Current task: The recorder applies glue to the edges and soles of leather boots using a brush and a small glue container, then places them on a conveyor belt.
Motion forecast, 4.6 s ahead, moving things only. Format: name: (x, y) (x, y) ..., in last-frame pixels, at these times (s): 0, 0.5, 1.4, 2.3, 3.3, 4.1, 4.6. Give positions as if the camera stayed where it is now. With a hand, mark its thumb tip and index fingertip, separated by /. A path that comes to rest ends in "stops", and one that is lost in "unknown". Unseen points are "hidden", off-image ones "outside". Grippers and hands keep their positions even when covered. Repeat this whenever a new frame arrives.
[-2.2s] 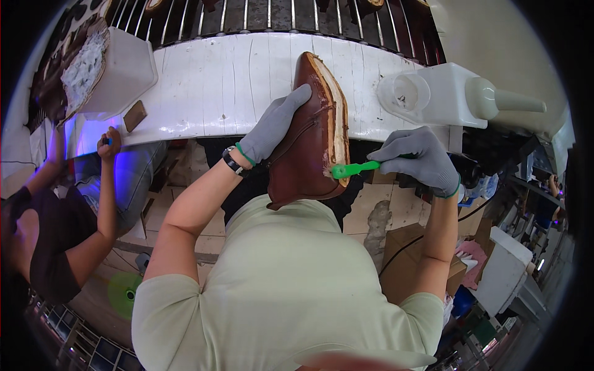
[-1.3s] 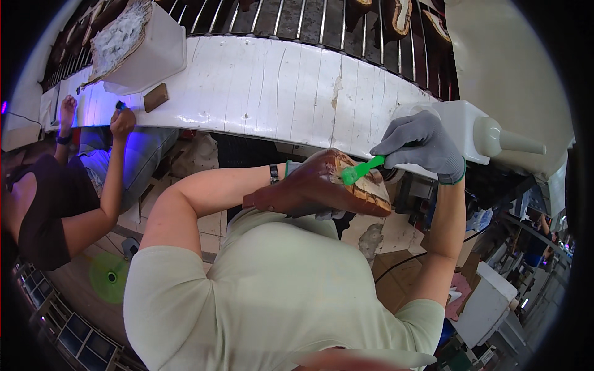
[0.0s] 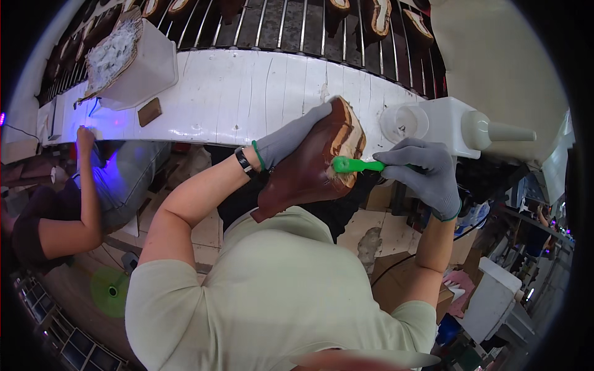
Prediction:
green brush: (359, 165) (372, 164) (357, 125) (405, 79) (341, 105) (316, 135) (347, 134)
brown leather boot: (316, 160) (314, 139) (319, 133) (276, 105) (290, 134) (292, 133) (256, 85)
left hand: (330, 112)/(342, 119) (307, 86)/(324, 104) (308, 94)/(313, 99) (301, 121)/(290, 92) (295, 144)/(277, 126) (301, 145)/(281, 119) (272, 113)/(255, 82)
right hand: (384, 175)/(379, 154) (387, 175)/(384, 157) (378, 143)/(377, 130) (406, 104)/(404, 92) (350, 125)/(349, 119) (324, 160)/(326, 145) (352, 154)/(352, 138)

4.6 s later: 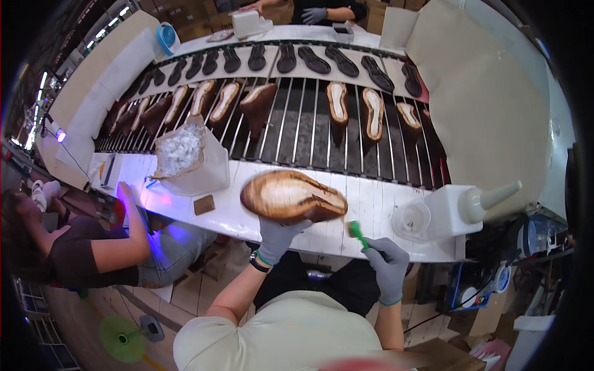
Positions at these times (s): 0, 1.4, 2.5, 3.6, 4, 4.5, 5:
green brush: (360, 237) (385, 222) (392, 218) (410, 265) (403, 255) (414, 225) (415, 228)
brown leather boot: (293, 198) (282, 123) (280, 108) stops
brown leather boot: (372, 116) (372, 116) (363, 118) (306, 197) (306, 201) (311, 219) (310, 229)
left hand: (306, 222)/(293, 197) (283, 148)/(278, 128) (358, 97)/(357, 101) (334, 175)/(312, 167) (322, 196)/(307, 188) (330, 230)/(309, 200) (298, 227)/(315, 211)
right hand: (364, 252)/(364, 239) (384, 239)/(378, 233) (395, 232)/(383, 223) (402, 277)/(394, 272) (396, 270)/(390, 259) (415, 243)/(416, 237) (419, 243)/(423, 240)

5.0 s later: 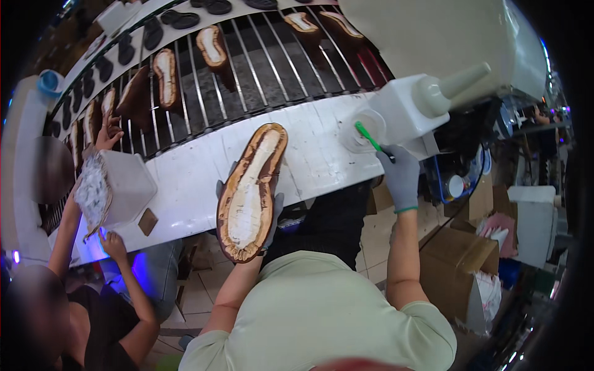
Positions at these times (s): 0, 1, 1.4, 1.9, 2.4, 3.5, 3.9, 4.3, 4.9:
green brush: (369, 138) (376, 150) (356, 151) (307, 213) (309, 160) (312, 184) (310, 230) (310, 215) (314, 212)
brown leather boot: (251, 193) (267, 210) (286, 209) (291, 209) (292, 208) (292, 207) (293, 207) (294, 205) (288, 205)
left hand: (240, 194)/(247, 171) (296, 214)/(271, 181) (304, 211)/(276, 186) (301, 212)/(271, 201) (305, 209)/(264, 191) (300, 205)/(277, 205) (306, 208)/(275, 202) (301, 211)/(261, 203) (298, 215)/(269, 217)
right hand: (380, 154)/(384, 148) (381, 153)/(373, 154) (357, 170)/(346, 157) (325, 221)/(317, 203) (324, 173)/(322, 162) (331, 192)/(325, 186) (328, 231)/(316, 217) (330, 218)/(317, 204) (331, 218)/(320, 204)

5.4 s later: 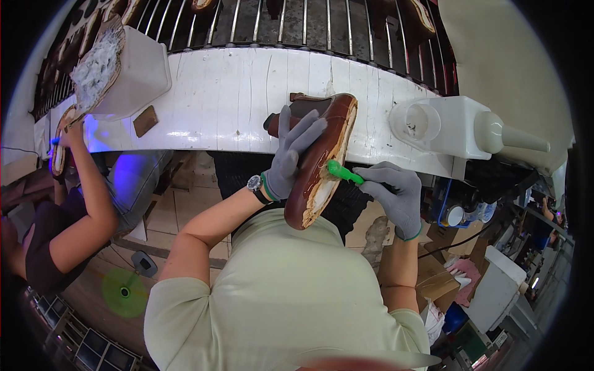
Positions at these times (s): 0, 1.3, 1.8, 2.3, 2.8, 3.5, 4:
green brush: (346, 173) (350, 175) (362, 118) (357, 139) (415, 133) (390, 133) (356, 166)
brown leather boot: (320, 158) (328, 159) (341, 121) (336, 110) (295, 118) (308, 142) (321, 143)
left hand: (321, 161)/(302, 131) (330, 203)/(355, 130) (312, 148)/(350, 120) (306, 133)/(342, 105) (270, 88)/(303, 96) (285, 106)/(316, 113) (308, 110)/(319, 109)
right hand: (363, 186)/(359, 168) (377, 182)/(377, 161) (402, 135)/(399, 114) (399, 143)/(394, 122) (417, 150)/(422, 149) (400, 158)/(391, 148) (374, 184)/(374, 163)

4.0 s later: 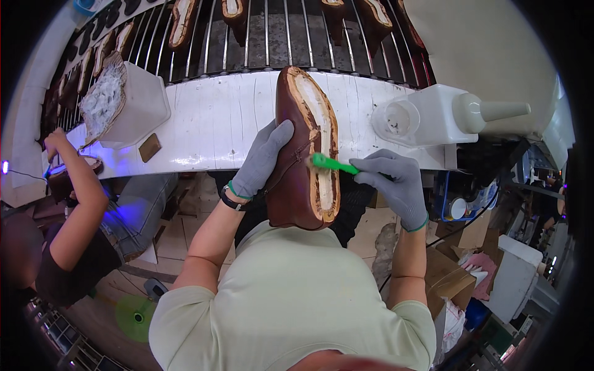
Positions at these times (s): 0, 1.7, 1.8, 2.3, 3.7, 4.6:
green brush: (337, 165) (340, 163) (339, 170) (338, 171) (339, 172) (335, 140)
brown leather boot: (304, 150) (304, 150) (303, 149) (302, 146) (305, 196) (310, 180)
left hand: (287, 121)/(301, 121) (296, 129)/(303, 118) (295, 128)/(301, 117) (292, 117)/(301, 113) (348, 217)/(359, 192) (326, 155)/(341, 141)
right hand: (357, 180)/(353, 160) (366, 169)/(357, 153) (365, 175)/(356, 159) (364, 176)/(357, 159) (360, 171)/(346, 155) (368, 155)/(358, 140)

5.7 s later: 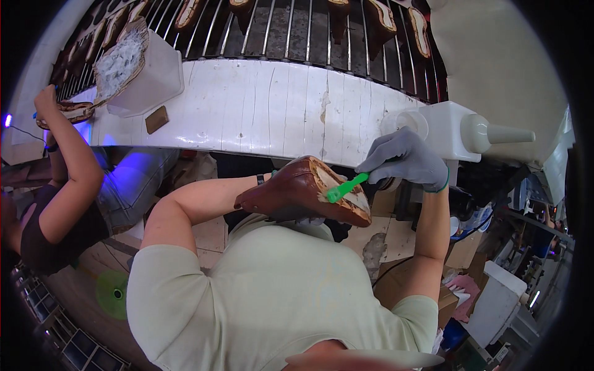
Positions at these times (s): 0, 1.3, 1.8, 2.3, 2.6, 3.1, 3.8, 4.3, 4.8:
green brush: (348, 186) (327, 156) (414, 143) (509, 202) (515, 213) (488, 175) (370, 147) (363, 147) (384, 135)
brown leather boot: (304, 192) (287, 140) (283, 121) (287, 117) (282, 104) (254, 5) outside stops
brown leather boot: (381, 24) (381, 24) (381, 24) (381, 24) (381, 24) (381, 24) (381, 24) outside outside
left hand: (340, 212)/(352, 195) (295, 144)/(283, 123) (280, 95)/(276, 76) (274, 160)/(277, 105) (279, 148)/(267, 93) (256, 25)/(257, 17) outside/(342, 3) outside/(365, 8) outside
right hand: (374, 182)/(363, 168) (346, 158)/(338, 155) (408, 159)/(389, 159) (511, 257)/(457, 308) (513, 270)/(453, 318) (495, 210)/(455, 257) (347, 157)/(330, 156) (346, 157)/(328, 159) (368, 146)/(360, 138)

